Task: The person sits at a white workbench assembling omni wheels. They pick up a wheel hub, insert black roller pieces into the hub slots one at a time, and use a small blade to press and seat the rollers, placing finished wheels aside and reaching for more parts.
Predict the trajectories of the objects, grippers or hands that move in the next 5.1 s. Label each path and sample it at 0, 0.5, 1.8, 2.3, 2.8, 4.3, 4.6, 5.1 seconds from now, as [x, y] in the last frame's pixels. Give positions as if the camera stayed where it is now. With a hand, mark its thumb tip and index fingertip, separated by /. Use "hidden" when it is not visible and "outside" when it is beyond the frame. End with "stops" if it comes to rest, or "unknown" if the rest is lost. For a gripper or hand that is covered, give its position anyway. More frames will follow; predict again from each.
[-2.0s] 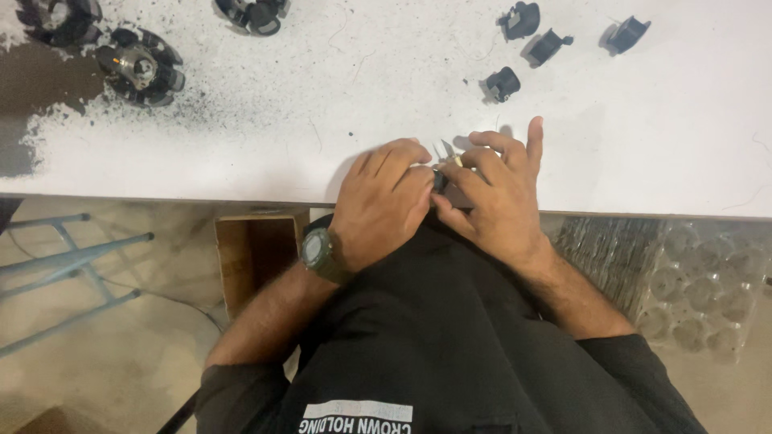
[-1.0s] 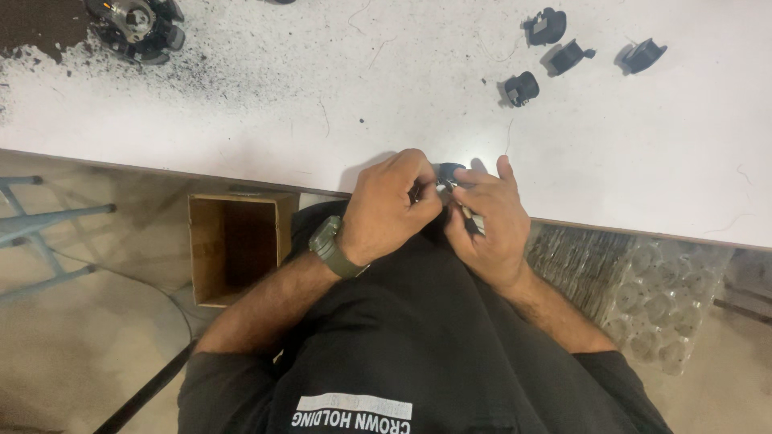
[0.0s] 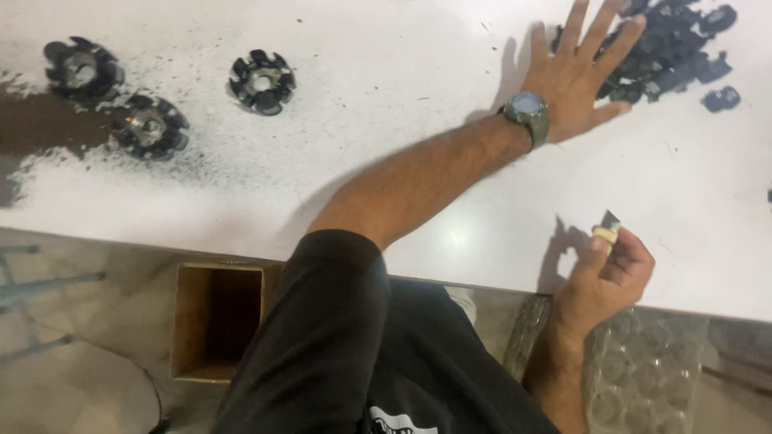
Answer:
small blade with taped grip: [607, 228] [507, 216] [454, 241] [421, 249] [419, 254] [414, 251] [433, 242] [424, 238]
black slotted wheel hub: [262, 82] [262, 82] [403, 236] [397, 238] [397, 239] [395, 233] [385, 239] [395, 236]
left hand: [642, 104]/[661, 4] [292, 300]/[310, 240] [416, 261]/[412, 234] [392, 244]/[390, 231] [392, 241]/[388, 229] [392, 241]/[386, 233] [334, 192]/[324, 188] [389, 229]/[381, 218]
right hand: [604, 239]/[622, 233] [504, 220]/[504, 221] [453, 254]/[472, 241] [419, 252]/[427, 240] [414, 254]/[421, 244] [412, 249]/[412, 241] [426, 243]/[437, 236] [417, 237]/[427, 232]

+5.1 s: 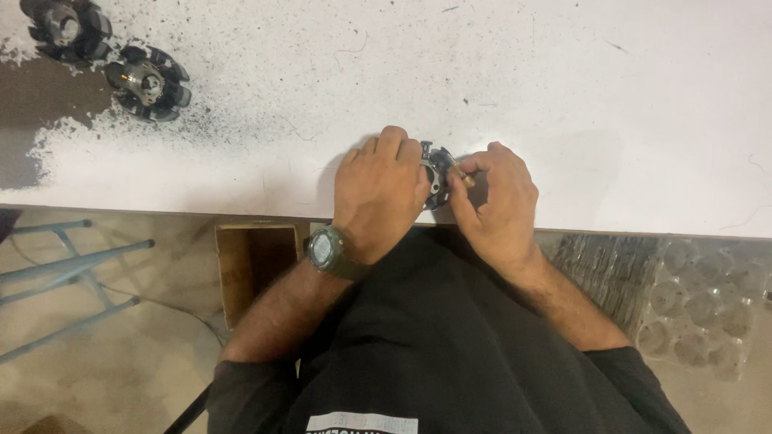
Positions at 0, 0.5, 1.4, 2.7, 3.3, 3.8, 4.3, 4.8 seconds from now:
small blade with taped grip: [462, 175] [460, 178] [454, 197] [564, 136] [515, 175] [468, 189] [467, 190] [475, 192]
black slotted wheel hub: [429, 176] [424, 180] [428, 189] [715, 17] stops
black slotted wheel hub: [148, 83] [148, 83] [148, 83] [240, 97] [450, 167] [441, 174] [441, 171] [447, 166]
left hand: [422, 168]/[412, 157] [409, 173]/[411, 160] [412, 187]/[409, 174] [268, 116]/[209, 14] [438, 203]/[458, 180] [431, 180]/[428, 165] [444, 180]/[438, 170] [440, 175]/[438, 161]
right hand: [454, 175]/[465, 169] [451, 179]/[461, 169] [446, 195]/[452, 188] [561, 142]/[574, 140] [515, 181]/[528, 175] [464, 190]/[473, 183] [461, 190]/[467, 180] [468, 192]/[473, 179]

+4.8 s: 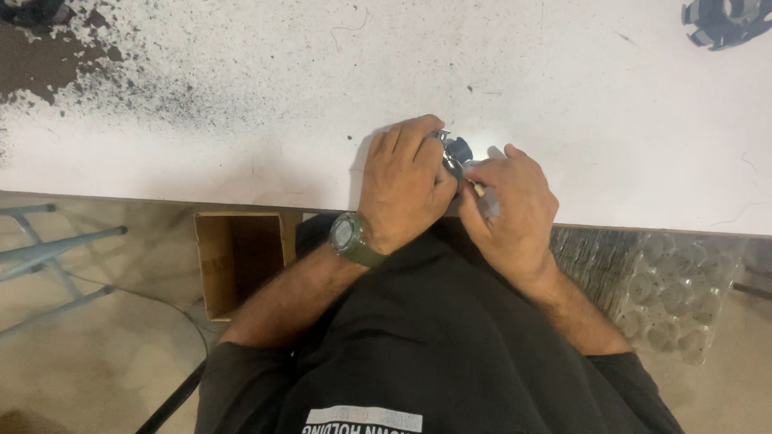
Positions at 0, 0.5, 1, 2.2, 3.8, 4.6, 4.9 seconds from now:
small blade with taped grip: [474, 184] [488, 169] [480, 170] [471, 182] [551, 114] [532, 147] [462, 175]
black slotted wheel hub: [446, 157] [436, 168] [439, 168] [445, 172] [529, 121] [584, 111] [584, 111]
black slotted wheel hub: [30, 7] [30, 7] [30, 7] [30, 7] hidden [437, 150] [433, 159]
left hand: [438, 165]/[437, 151] [406, 132]/[394, 116] [431, 155]/[433, 140] [430, 162]/[426, 149] unknown
right hand: [467, 184]/[474, 171] [484, 171]/[493, 165] [472, 164]/[483, 158] [462, 180]/[466, 170] [551, 123]/[563, 122] [533, 155]/[553, 147] [457, 179]/[471, 166]

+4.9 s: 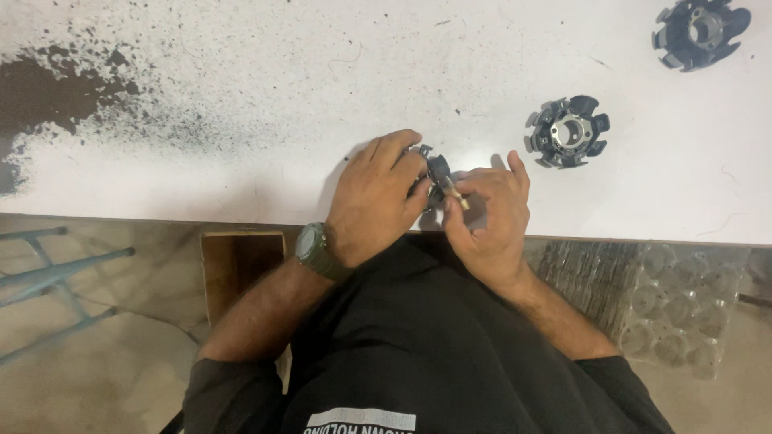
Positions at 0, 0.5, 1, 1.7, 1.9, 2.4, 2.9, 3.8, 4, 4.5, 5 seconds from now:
small blade with taped grip: [456, 193] [451, 199] [455, 199] [466, 194] [463, 186] [456, 184] [450, 196] [451, 198] [447, 203] [465, 178] [674, 167]
black slotted wheel hub: [428, 178] [423, 180] [426, 177] [412, 184] [420, 185] [424, 192] [424, 192] [425, 194] [424, 194] [425, 190] [532, 167]
left hand: [424, 184]/[419, 166] [420, 190]/[416, 178] [421, 181]/[415, 171] [403, 165]/[392, 145] [412, 173]/[409, 144] [418, 187]/[420, 173] [412, 177]/[409, 170] [408, 185]/[403, 179] [407, 188]/[403, 182] [402, 169]/[383, 147] [547, 200]/[571, 100]
right hand: [452, 197]/[463, 185] [447, 197]/[452, 189] [447, 198]/[455, 188] [458, 191]/[463, 181] [457, 182]/[466, 174] [447, 183]/[452, 172] [441, 195]/[445, 185] [442, 198]/[449, 188] [438, 199]/[445, 189] [468, 184]/[478, 178] [673, 180]/[698, 179]

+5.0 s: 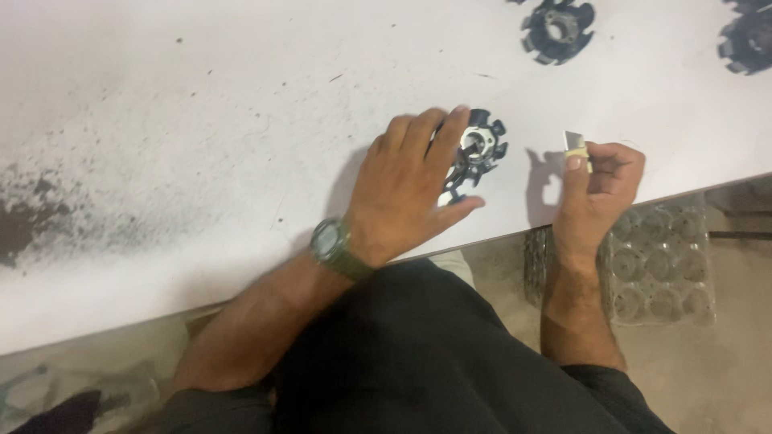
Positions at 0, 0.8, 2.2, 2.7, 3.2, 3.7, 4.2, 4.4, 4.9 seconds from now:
small blade with taped grip: [575, 147] [686, 170] outside outside [734, 62] [618, 31] [349, 81] [362, 82] [362, 82]
black slotted wheel hub: [557, 29] [592, 84] outside stops
black slotted wheel hub: [474, 141] [603, 76] outside stops
black slotted wheel hub: [449, 181] [656, 48] outside stops
left hand: [470, 207]/[457, 118] [571, 127]/[614, 36] [372, 255]/[376, 210] [191, 306]/[170, 296] [281, 140]/[254, 96] [216, 314]/[199, 292] [240, 231]/[221, 201] [314, 200]/[292, 151] [460, 136]/[439, 65]
right hand: [578, 158]/[598, 152] [682, 181]/[702, 183] outside unknown

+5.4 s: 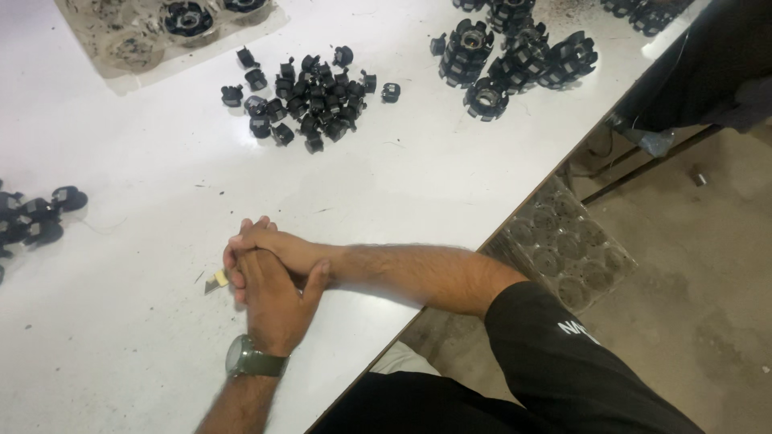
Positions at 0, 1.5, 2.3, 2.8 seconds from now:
left hand: [325, 266]/[264, 226] [276, 264]/[263, 230] [269, 260]/[263, 252] [271, 258]/[266, 255]
right hand: [210, 232]/[211, 263] [218, 236]/[222, 240] [219, 237]/[234, 286] [222, 233]/[244, 279]

